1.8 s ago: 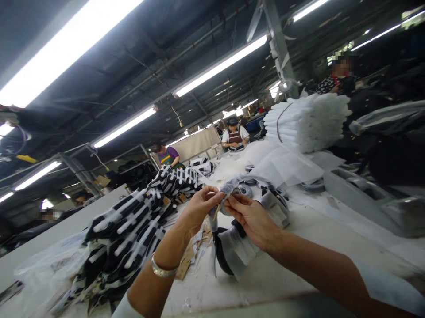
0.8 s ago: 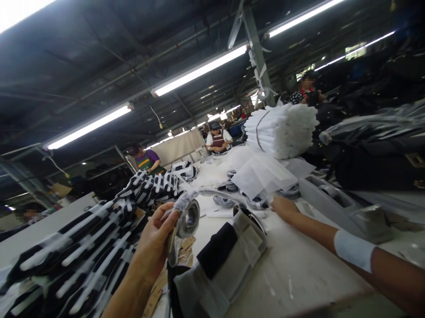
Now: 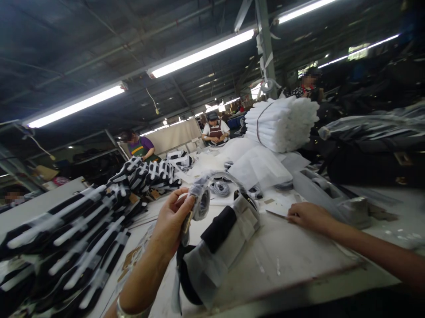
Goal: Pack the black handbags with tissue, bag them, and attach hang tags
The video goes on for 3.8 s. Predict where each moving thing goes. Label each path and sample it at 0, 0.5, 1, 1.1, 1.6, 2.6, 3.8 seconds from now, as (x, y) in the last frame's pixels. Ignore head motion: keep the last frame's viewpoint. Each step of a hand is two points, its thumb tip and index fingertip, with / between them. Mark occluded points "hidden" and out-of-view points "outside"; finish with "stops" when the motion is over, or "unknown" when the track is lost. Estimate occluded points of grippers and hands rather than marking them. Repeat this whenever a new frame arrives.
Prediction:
tissue-wrapped black handbag: (218, 247) (216, 257) (217, 265) (216, 264) (216, 270) (209, 275) (224, 274)
coiled wrapped shoulder strap: (200, 203) (203, 215) (198, 217) (198, 218) (206, 214) (211, 209) hidden
brown cardboard strip: (280, 211) (226, 221) (212, 220) (213, 221) (204, 228) (209, 211) (208, 216)
left hand: (196, 198)/(190, 193) (199, 201)/(199, 194) (201, 207)/(200, 197) (201, 208)/(200, 197) (209, 213)/(208, 201) (207, 212)/(204, 206) (206, 229)/(205, 205)
right hand: (289, 217)/(290, 219) (240, 231)/(235, 231) (215, 222)/(215, 227) (216, 222)/(216, 226) (215, 217)/(207, 219) (220, 219)/(215, 210) (210, 218)/(212, 220)

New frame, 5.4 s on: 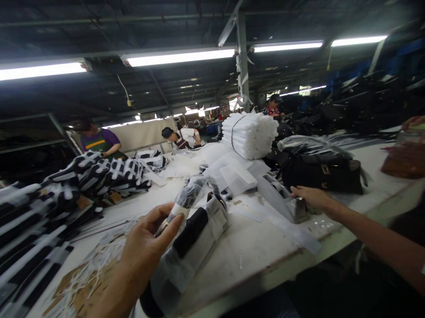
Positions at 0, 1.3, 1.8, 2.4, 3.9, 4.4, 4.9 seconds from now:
tissue-wrapped black handbag: (189, 247) (188, 263) (193, 251) (188, 250) stops
coiled wrapped shoulder strap: (181, 210) (185, 219) (195, 210) (194, 204) hidden hidden hidden
brown cardboard strip: (179, 211) (185, 215) (190, 216) (185, 214) hidden hidden hidden
brown hang tag with string: hidden hidden hidden hidden hidden (115, 204) (136, 199)
left hand: (185, 215)/(180, 206) (190, 219)/(188, 214) (191, 226)/(190, 218) (189, 221)/(178, 201) (145, 222)/(143, 222) (113, 177)/(116, 186) (102, 152)/(124, 166)

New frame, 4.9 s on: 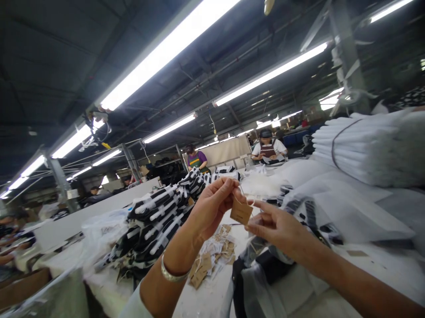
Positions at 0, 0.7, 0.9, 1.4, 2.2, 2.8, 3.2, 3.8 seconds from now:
brown hang tag with string: (241, 211) (268, 252) (263, 265) (286, 250) (291, 290) (294, 316) outside (257, 290)
left hand: (232, 179)/(238, 188) (280, 234)/(276, 208) (281, 215)/(283, 217) (262, 182)/(270, 184) (247, 228)/(250, 225) (256, 251)/(268, 241) (234, 236)/(240, 229) (229, 249)/(231, 233)
right hand: (247, 223)/(245, 202) (279, 214)/(268, 182) (278, 217)/(269, 185) (297, 249)/(277, 215) (293, 276)/(286, 286) (258, 251)/(256, 271) (273, 258)/(258, 259) (268, 289)/(252, 279)

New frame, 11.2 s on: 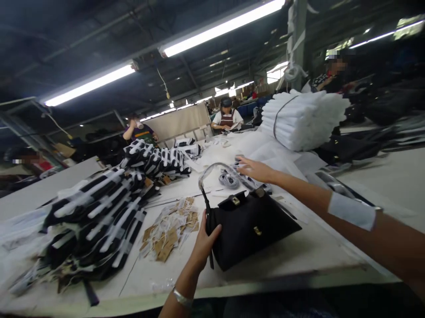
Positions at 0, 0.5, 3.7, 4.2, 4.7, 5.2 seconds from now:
black handbag with gold clasp: (251, 228) (252, 227) hidden (245, 235) (244, 232) (246, 230)
right hand: (239, 171)/(237, 163) (273, 212)/(269, 199) unknown

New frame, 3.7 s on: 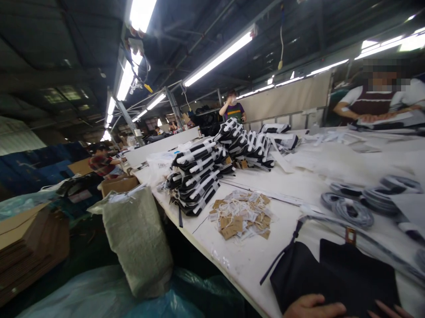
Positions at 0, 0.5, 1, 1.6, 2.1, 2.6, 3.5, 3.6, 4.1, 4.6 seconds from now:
black handbag with gold clasp: hidden outside outside outside outside outside (345, 305) (345, 307) outside (361, 312)
white tissue sheet: outside outside outside outside outside outside outside outside outside (358, 316)

